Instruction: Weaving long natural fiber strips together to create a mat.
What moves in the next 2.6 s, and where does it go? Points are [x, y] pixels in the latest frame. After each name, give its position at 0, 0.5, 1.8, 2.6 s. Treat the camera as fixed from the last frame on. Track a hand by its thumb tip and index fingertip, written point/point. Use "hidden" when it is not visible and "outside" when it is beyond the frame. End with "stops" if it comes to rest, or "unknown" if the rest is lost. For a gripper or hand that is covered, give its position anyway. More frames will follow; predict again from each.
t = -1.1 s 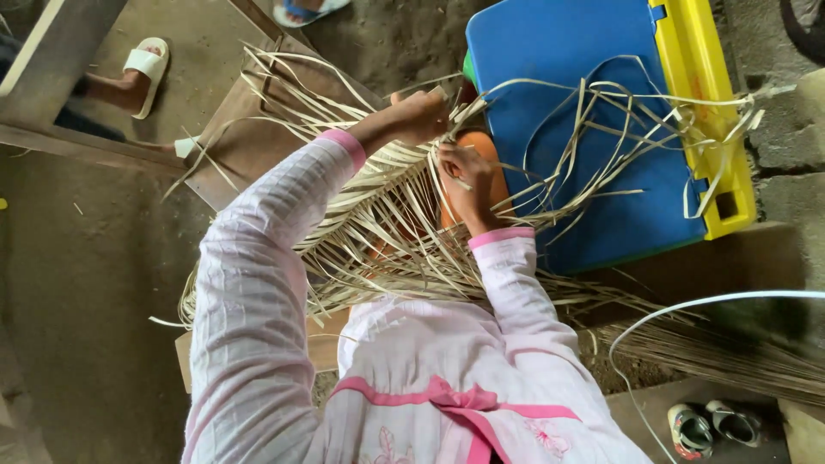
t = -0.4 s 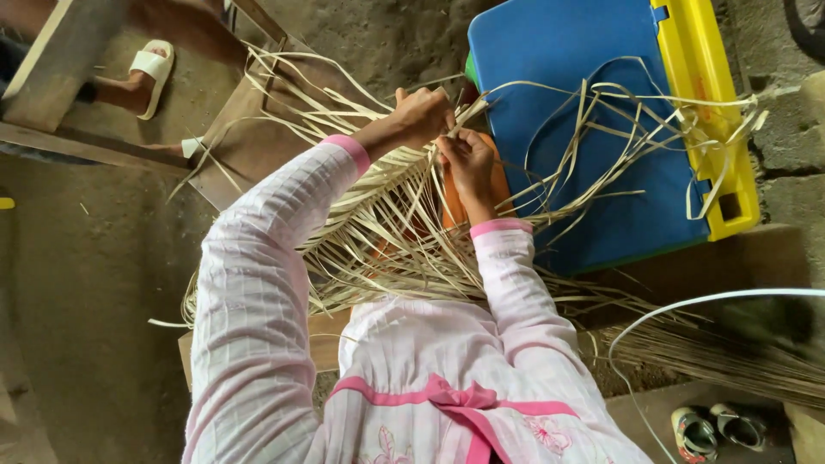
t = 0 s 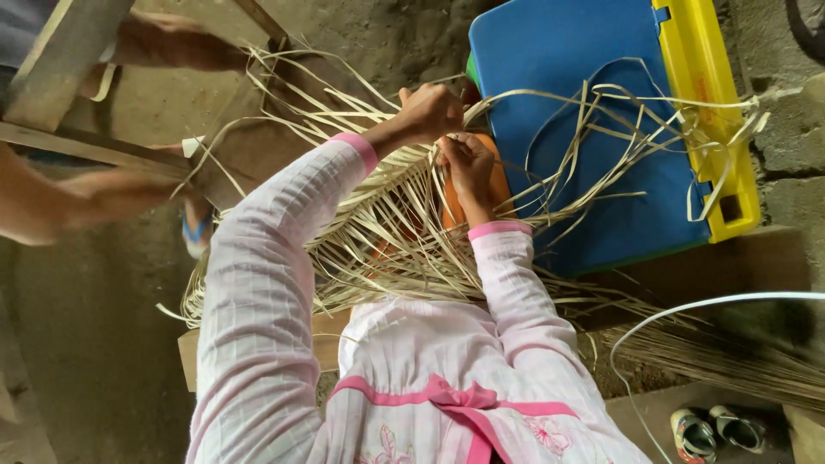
long pale fiber strip: [487, 102] [478, 77] [480, 82] [483, 67]
left hand: [457, 126]/[457, 125] [500, 24]/[500, 19] [464, 125]/[471, 119] [472, 110]/[469, 106]

